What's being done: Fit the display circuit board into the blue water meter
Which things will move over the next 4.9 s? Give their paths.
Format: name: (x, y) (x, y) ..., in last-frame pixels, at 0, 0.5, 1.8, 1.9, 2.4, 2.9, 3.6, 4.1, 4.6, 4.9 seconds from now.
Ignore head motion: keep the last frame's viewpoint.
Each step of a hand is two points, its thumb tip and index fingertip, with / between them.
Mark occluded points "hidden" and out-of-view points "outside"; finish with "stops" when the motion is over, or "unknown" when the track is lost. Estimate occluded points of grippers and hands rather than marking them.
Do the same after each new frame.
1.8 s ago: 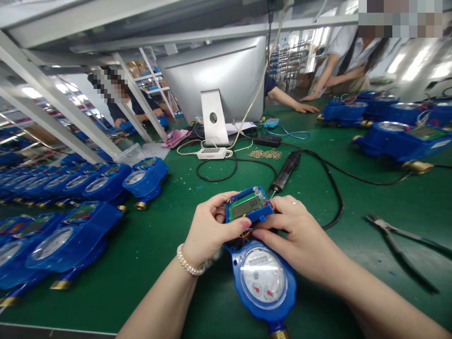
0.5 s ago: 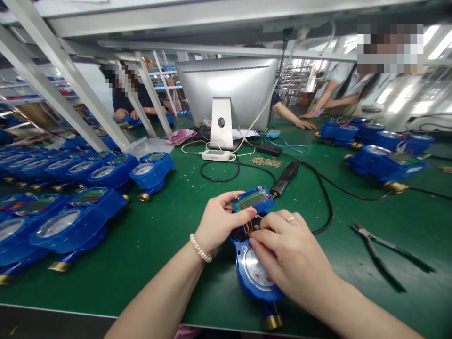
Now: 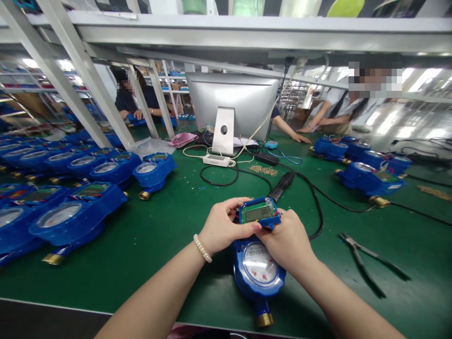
display circuit board in blue frame: (258, 213) (260, 216) (251, 212) (249, 212) (244, 214) (240, 210) (240, 212) (241, 217) (248, 221) (250, 220)
left hand: (261, 226)/(255, 202) (263, 244)/(255, 203) (255, 231)/(244, 201) (252, 231)/(242, 200) (247, 230)/(236, 201) (246, 223)/(234, 199) (245, 230)/(233, 202) (245, 231)/(236, 203) (243, 235)/(242, 209) (246, 234)/(245, 208)
right hand: (255, 222)/(256, 231) (264, 226)/(259, 229) (260, 226)/(264, 229) (259, 223)/(264, 226) (254, 220)/(255, 222) (258, 227)/(251, 226) (248, 226)/(249, 234) (255, 238)/(255, 247) (256, 253)/(255, 248) (269, 254)/(259, 247)

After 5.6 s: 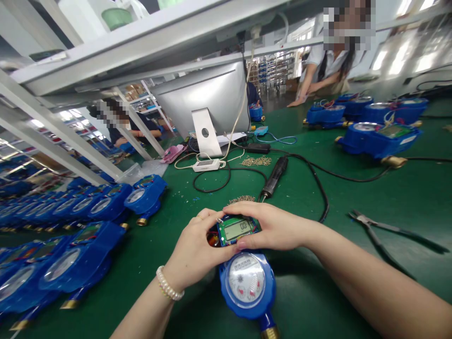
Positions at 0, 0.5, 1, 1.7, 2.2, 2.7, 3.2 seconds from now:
left hand: (239, 245)/(231, 217) (226, 250)/(217, 212) (212, 237)/(214, 215) (206, 244)/(202, 224) (231, 247)/(223, 221) (230, 246)/(223, 222) (216, 234)/(222, 222)
right hand: (240, 247)/(224, 211) (238, 246)/(223, 215) (232, 251)/(221, 216) (230, 248)/(220, 220) (233, 255)/(224, 216) (253, 223)/(242, 210) (251, 233)/(241, 213)

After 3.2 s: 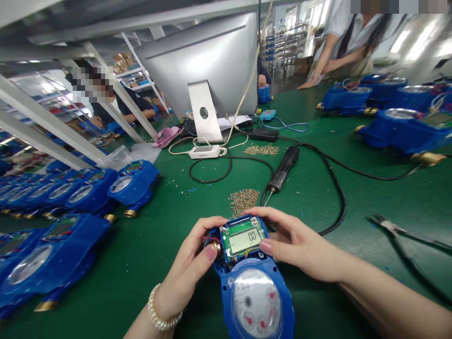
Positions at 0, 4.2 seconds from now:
display circuit board in blue frame: (244, 238) (280, 253)
left hand: (215, 243)/(223, 224) (266, 258)/(261, 225)
right hand: (261, 246)/(247, 215) (333, 271)/(311, 237)

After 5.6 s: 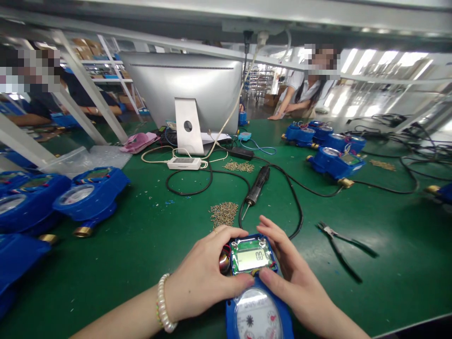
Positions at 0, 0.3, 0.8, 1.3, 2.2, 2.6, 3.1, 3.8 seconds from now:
display circuit board in blue frame: (251, 256) (250, 256) (253, 255) (253, 256) (262, 263) (257, 251) stops
black electric screwdriver: (258, 186) (258, 186) (258, 186) (262, 184) (263, 166) (249, 167) (284, 149) (305, 161)
left hand: (249, 279)/(251, 237) (253, 285)/(251, 238) (250, 277)/(249, 239) (253, 279)/(247, 238) (264, 289)/(257, 243) (257, 276)/(251, 231) (255, 276)/(250, 228) (251, 274)/(246, 224)
right hand: (261, 269)/(260, 233) (262, 272)/(252, 274) (269, 197)/(267, 186) (261, 175)/(262, 178) (252, 161)/(257, 159) (237, 164)/(244, 162) (284, 137)/(282, 142) (322, 133)/(310, 134)

